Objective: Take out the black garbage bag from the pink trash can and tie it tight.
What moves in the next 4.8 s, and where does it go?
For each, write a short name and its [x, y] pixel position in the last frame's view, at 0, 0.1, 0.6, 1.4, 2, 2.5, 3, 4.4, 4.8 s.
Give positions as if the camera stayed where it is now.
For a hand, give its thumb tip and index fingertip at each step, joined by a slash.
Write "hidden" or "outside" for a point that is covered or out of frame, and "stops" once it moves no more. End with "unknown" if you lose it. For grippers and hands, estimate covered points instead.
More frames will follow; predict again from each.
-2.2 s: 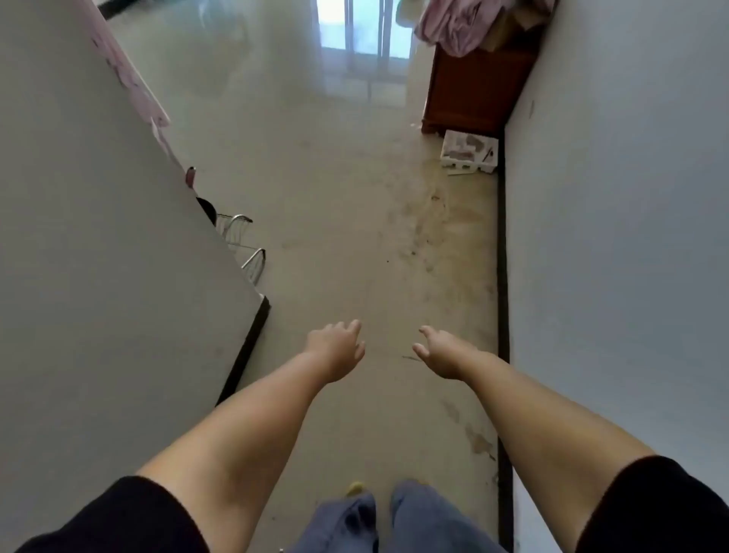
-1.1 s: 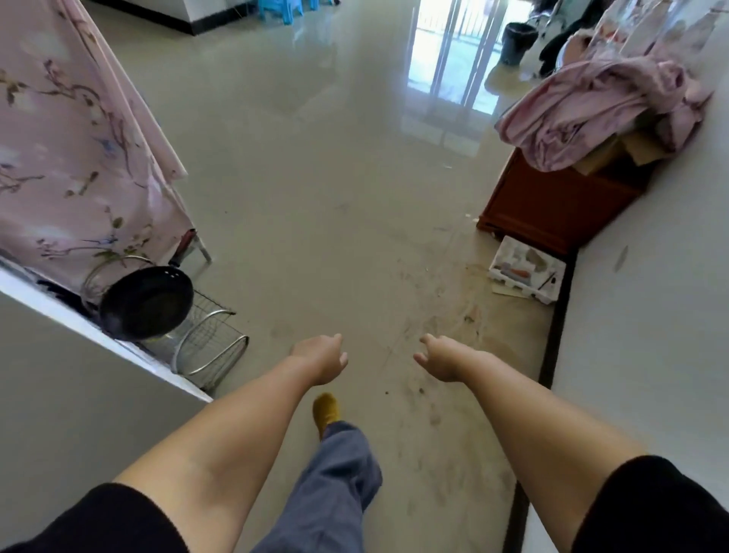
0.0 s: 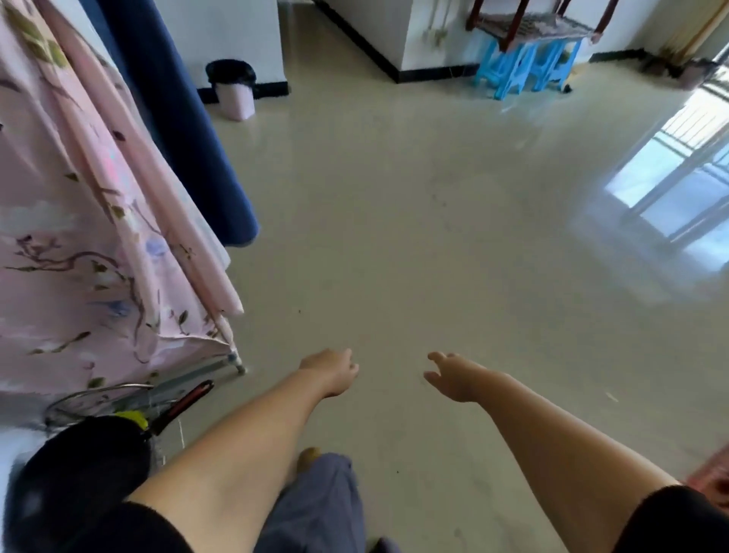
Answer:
left hand: [355, 361]/[344, 361] [348, 317]/[336, 322] [305, 175]/[296, 187] [279, 70]/[274, 83] [247, 25]/[244, 34] [238, 47]/[237, 56] [224, 78]/[225, 86] [222, 88]/[222, 92] [224, 88]/[225, 85]
right hand: [425, 370]/[432, 352] [409, 324]/[414, 311] [354, 176]/[359, 177] [316, 67]/[318, 71] [283, 24]/[284, 28] [266, 45]/[267, 49] [247, 74]/[251, 82] [258, 86]/[257, 84] [262, 79]/[257, 74]

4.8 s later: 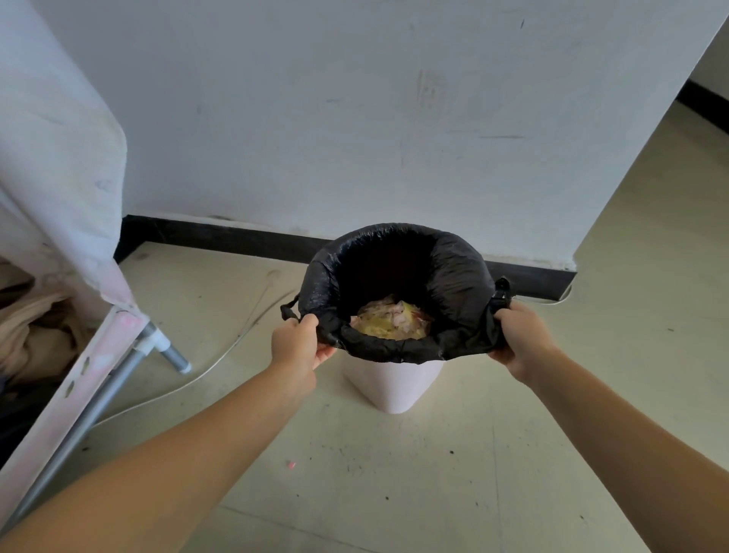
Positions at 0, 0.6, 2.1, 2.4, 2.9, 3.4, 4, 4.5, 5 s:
black garbage bag: [396, 294] [402, 296] [423, 303] [422, 301] [407, 312] [396, 319] [438, 191] [471, 353] [451, 420]
pink trash can: [393, 342] [393, 342] [393, 342] [393, 342] [393, 342] [402, 322] [364, 297] [357, 277] [355, 278]
left hand: [314, 325]/[318, 320] [381, 286]/[365, 299] [415, 295]/[416, 291] [415, 300]/[423, 291] [393, 285]/[406, 277] [332, 280]/[323, 261] [331, 299]/[321, 298] [337, 282]/[327, 288] [465, 344]/[456, 346]
right hand: [492, 323]/[477, 303] [459, 257]/[448, 249] [480, 277]/[459, 285] [442, 245]/[429, 258] [418, 299]/[399, 287] [423, 284]/[418, 298] [531, 142]/[536, 121] [506, 291]/[497, 288] [436, 358]/[426, 352]

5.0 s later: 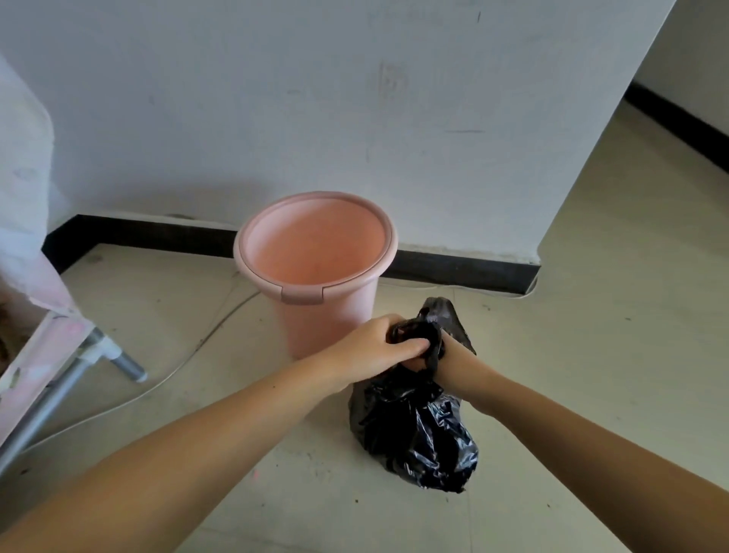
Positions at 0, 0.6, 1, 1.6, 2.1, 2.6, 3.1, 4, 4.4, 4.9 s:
black garbage bag: [413, 416] [385, 400] [378, 416] [386, 407] [403, 406] [404, 406] [401, 407] [406, 418] stops
left hand: [427, 338]/[419, 340] [337, 238]/[330, 243] [330, 242]/[328, 241] [310, 238]/[304, 245] [399, 265]/[421, 270] [403, 292]/[418, 284] [422, 368]/[437, 346] [351, 340]/[346, 367] [293, 384]/[279, 393] [388, 345]/[403, 349]
right hand: [398, 354]/[388, 348] [399, 328]/[406, 337] [431, 400]/[394, 431] [408, 362]/[411, 359] [405, 333]/[403, 266] [417, 277]/[416, 304] [418, 282]/[396, 323] [466, 337]/[460, 334] [547, 399]/[538, 407] [474, 293]/[460, 308]

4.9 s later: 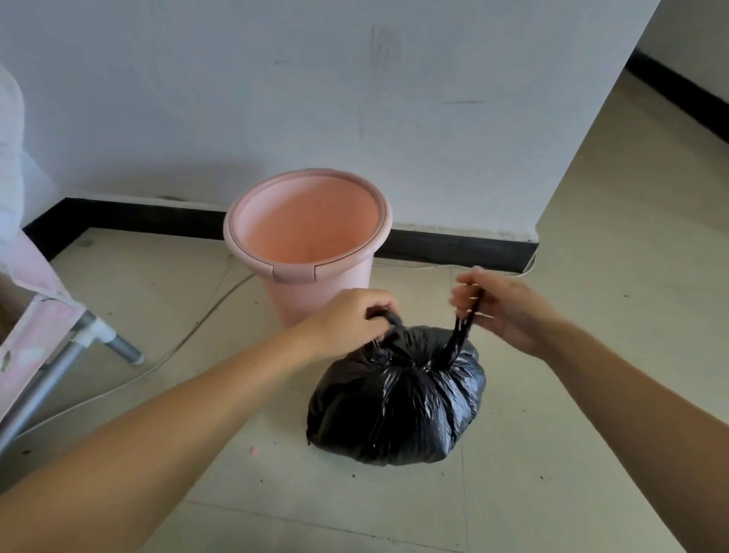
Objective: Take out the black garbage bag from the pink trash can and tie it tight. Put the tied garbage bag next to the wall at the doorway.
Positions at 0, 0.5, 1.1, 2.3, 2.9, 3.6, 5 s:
black garbage bag: [395, 396] [395, 409] [390, 410] hidden hidden hidden hidden
left hand: [381, 323]/[397, 326] [422, 348]/[415, 349] [416, 353]/[394, 364] unknown
right hand: [469, 269]/[454, 284] [411, 345]/[429, 351] [430, 359]/[441, 369] unknown

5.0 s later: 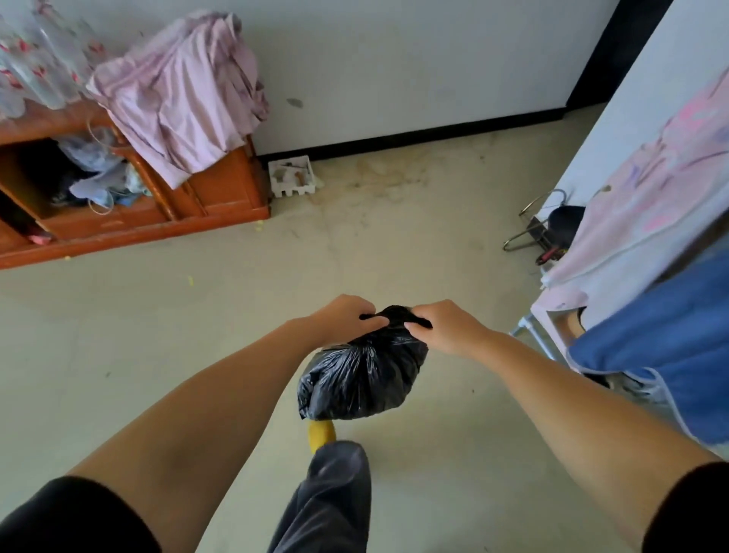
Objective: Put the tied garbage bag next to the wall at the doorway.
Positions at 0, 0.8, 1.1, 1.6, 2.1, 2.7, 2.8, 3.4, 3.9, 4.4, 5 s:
black garbage bag: [362, 374] [380, 171] [400, 127] [434, 81] [494, 66] [548, 44] [556, 39] [591, 42] [587, 61] [554, 103] [554, 111]
left hand: [385, 317]/[357, 325] [398, 122]/[383, 124] [416, 88]/[403, 90] [457, 49]/[446, 52] [516, 36]/[506, 36] [573, 18]/[564, 14] [580, 14]/[572, 10] [611, 17]/[602, 21] [584, 47]/[583, 51] [555, 48]/[551, 50] [569, 44]/[568, 47]
right hand: [408, 322]/[421, 336] [412, 127]/[424, 125] [427, 91]/[438, 87] [466, 53]/[470, 53] [522, 36]/[526, 38] [579, 20]/[582, 17] [586, 16]/[589, 11] [618, 16]/[623, 20] [592, 41]/[596, 42] [562, 92]/[566, 92] [581, 67]/[579, 70]

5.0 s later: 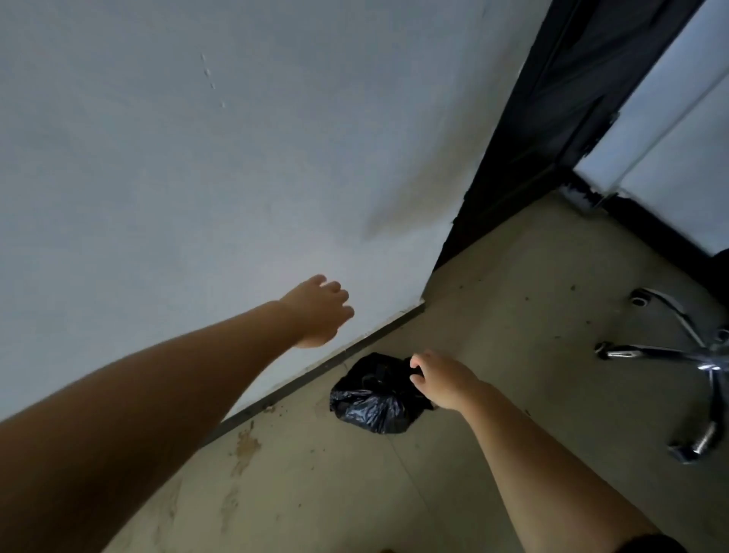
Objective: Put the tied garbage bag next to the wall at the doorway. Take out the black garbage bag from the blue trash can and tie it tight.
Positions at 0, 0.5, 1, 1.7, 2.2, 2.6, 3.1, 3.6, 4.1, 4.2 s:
left hand: [339, 317]/[345, 307] [321, 340]/[331, 310] outside unknown
right hand: [411, 370]/[412, 361] [410, 367]/[420, 336] [186, 515]/[214, 463] unknown

